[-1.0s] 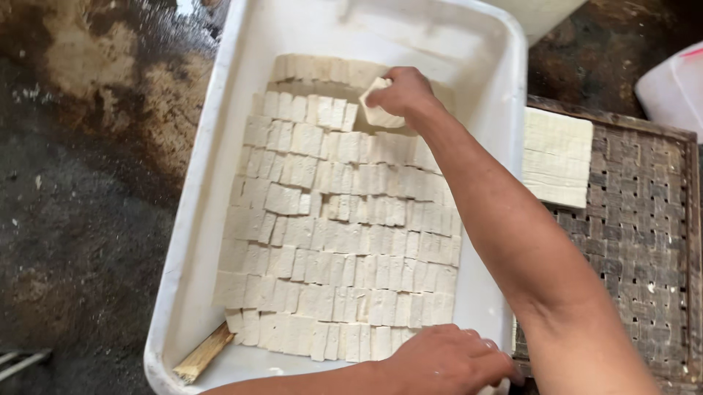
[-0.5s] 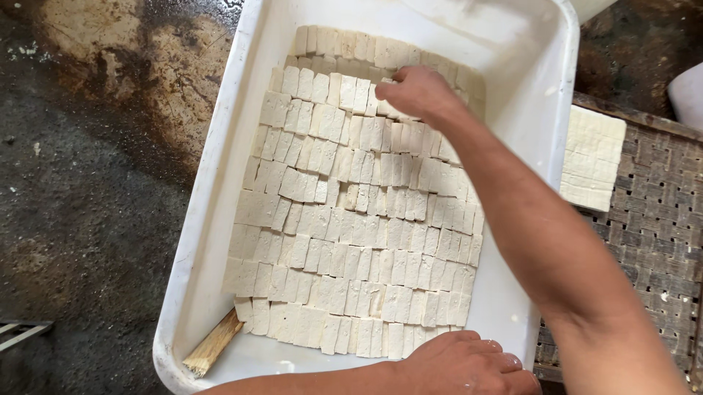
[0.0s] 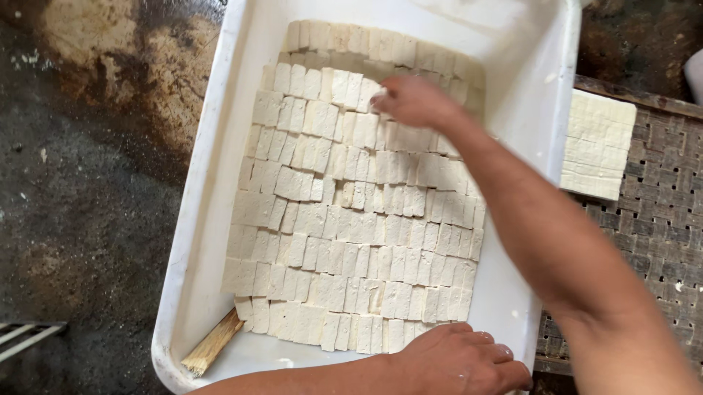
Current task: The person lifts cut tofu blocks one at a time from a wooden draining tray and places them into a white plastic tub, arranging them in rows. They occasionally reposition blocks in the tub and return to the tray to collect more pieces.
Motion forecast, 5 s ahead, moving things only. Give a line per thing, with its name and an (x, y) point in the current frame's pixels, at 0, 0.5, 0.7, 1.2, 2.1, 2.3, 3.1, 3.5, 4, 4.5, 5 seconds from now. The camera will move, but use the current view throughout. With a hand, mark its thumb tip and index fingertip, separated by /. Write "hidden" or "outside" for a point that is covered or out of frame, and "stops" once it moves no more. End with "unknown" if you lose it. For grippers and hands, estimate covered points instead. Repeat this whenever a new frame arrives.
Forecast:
stack of white tofu slices: (599, 184) (599, 184) (599, 184) (607, 188) (595, 185) (588, 185) (562, 177) (550, 172) (538, 169) (634, 98) (453, 81)
left hand: (504, 393)/(510, 382) outside/(498, 372) (496, 368)/(500, 345) (483, 326)/(484, 309) (483, 331)/(481, 311) (482, 333)/(478, 312) (481, 332)/(476, 307) (479, 332)/(474, 306) (480, 333)/(476, 303) (486, 336)/(498, 297) (480, 350)/(501, 311)
right hand: (370, 104)/(379, 93) (602, 59)/(616, 58) (614, 173)/(659, 162) (606, 177)/(601, 180) (574, 179)/(585, 186) (572, 177)/(587, 178) (550, 170)/(554, 172) (543, 159)/(555, 158) (530, 158)/(527, 164) (651, 79)/(603, 70) (430, 66)/(438, 48)

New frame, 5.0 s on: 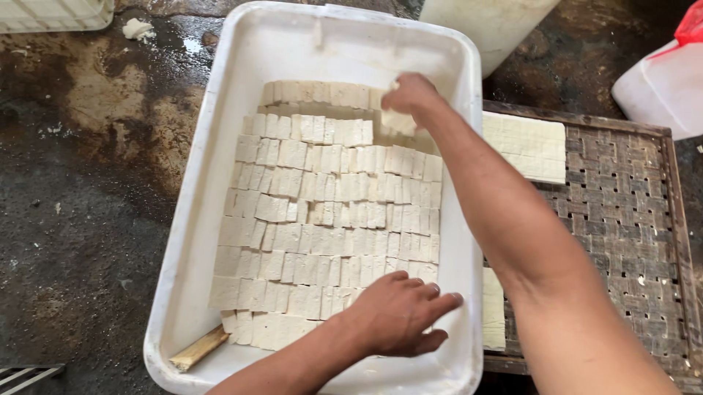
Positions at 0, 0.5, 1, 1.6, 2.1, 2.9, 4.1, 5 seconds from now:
stack of white tofu slices: (398, 116) (385, 134) stops
stack of white tofu slices: (548, 169) (548, 169) (548, 169) (548, 169) (547, 173) (535, 170) (507, 164) (489, 162)
left hand: (438, 338)/(454, 301) (431, 338)/(455, 287) (423, 329)/(437, 286) (422, 321)/(427, 287) (417, 307)/(419, 274) stops
right hand: (379, 106)/(386, 93) (371, 125)/(377, 121) (367, 136)/(372, 123) (548, 161)/(587, 152) (548, 171)/(562, 168) (524, 158)/(534, 168) (498, 154)/(516, 146) (489, 152)/(488, 162)

